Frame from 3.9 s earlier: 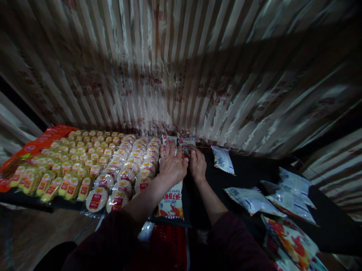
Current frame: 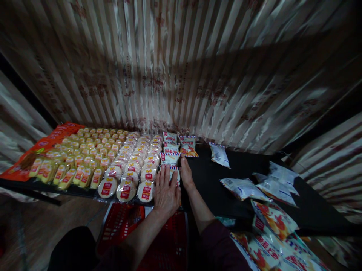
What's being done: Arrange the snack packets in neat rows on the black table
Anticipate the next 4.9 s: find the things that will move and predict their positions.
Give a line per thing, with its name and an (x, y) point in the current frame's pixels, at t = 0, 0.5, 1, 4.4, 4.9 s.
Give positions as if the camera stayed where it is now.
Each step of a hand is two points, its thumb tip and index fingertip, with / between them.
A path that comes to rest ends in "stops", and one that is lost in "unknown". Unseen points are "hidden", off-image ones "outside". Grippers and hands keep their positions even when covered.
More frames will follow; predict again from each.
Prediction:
white and orange snack packet with striped edges: hidden hidden hidden (150, 214) (150, 228)
left hand: (178, 188)/(177, 172) (178, 186)/(176, 171) (179, 187)/(176, 171) (153, 226)/(154, 220) (145, 231)/(145, 227)

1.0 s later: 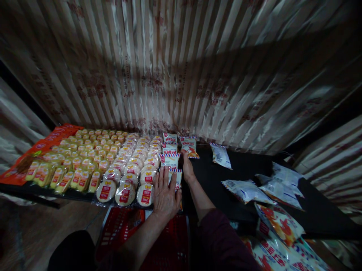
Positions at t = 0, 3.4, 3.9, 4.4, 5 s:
white and orange snack packet with striped edges: hidden (150, 217) (150, 231) (148, 243) (147, 253)
left hand: (180, 189)/(176, 173) (153, 230)/(154, 223) (145, 236)/(145, 231) (144, 233)/(145, 227) (148, 250)/(147, 232)

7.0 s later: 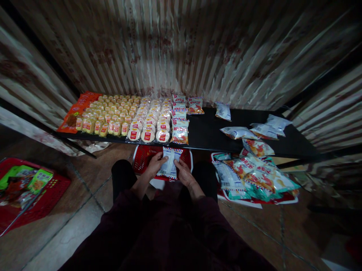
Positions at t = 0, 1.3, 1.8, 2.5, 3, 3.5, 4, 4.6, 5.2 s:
white and orange snack packet with striped edges: (169, 163) (164, 162) (168, 162) (176, 162) (178, 160) (184, 158) (191, 155) (192, 158) (193, 151)
left hand: (169, 158)/(169, 154) (164, 157)/(161, 157) (163, 159)/(165, 157) (170, 163)/(172, 155) (173, 161)/(170, 152) (179, 161)/(177, 151) (185, 157)/(182, 150) (184, 160)/(183, 153) (188, 153)/(185, 148)
right hand: (174, 161)/(172, 157) (169, 163)/(168, 157) (165, 170)/(169, 158) (179, 167)/(179, 157) (183, 165)/(181, 157) (189, 162)/(187, 155) (197, 158)/(195, 154) (199, 162)/(197, 155) (200, 154)/(197, 149)

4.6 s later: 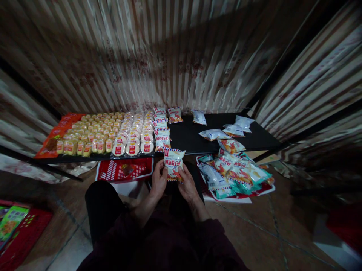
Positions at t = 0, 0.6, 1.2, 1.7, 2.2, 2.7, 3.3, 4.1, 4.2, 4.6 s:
white and orange snack packet with striped edges: (173, 164) (174, 157) (181, 147) (183, 142) (183, 140) (182, 137) (182, 131) (185, 125) (184, 125) (183, 120)
left hand: (166, 168)/(165, 161) (169, 160)/(167, 155) (178, 149)/(176, 146) (180, 142)/(180, 144) (181, 140)/(181, 142) (180, 139)/(180, 139) (178, 135)/(178, 133) (180, 131)/(179, 128) (180, 131)/(178, 127) (182, 129)/(176, 121)
right hand: (178, 168)/(178, 160) (179, 159)/(177, 155) (188, 148)/(187, 146) (189, 143)/(187, 141) (189, 141)/(188, 139) (188, 138)/(187, 136) (189, 131)/(188, 130) (189, 126)/(190, 125) (189, 126)/(189, 124) (187, 122)/(188, 120)

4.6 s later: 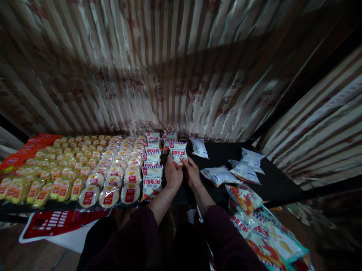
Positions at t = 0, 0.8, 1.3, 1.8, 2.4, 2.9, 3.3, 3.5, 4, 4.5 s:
white and orange snack packet with striped edges: (178, 154) (172, 147) (171, 147) (171, 148) (168, 147) (169, 148) (169, 148) (168, 148) (170, 152) (170, 152)
left hand: (176, 167)/(170, 154) (174, 155)/(169, 148) (175, 154)/(170, 149) (176, 160)/(170, 149) (176, 159)/(168, 149) (176, 159)/(168, 148) (176, 160)/(167, 148) (177, 159)/(168, 149) (181, 162)/(178, 156) (182, 184)/(185, 182)
right hand: (183, 158)/(184, 153) (177, 151)/(177, 148) (176, 153)/(177, 151) (181, 143)/(178, 143) (174, 142)/(172, 144) (174, 142)/(172, 143) (175, 143)/(175, 143) (177, 144)/(177, 143) (180, 150)/(180, 149) (181, 169)/(178, 167)

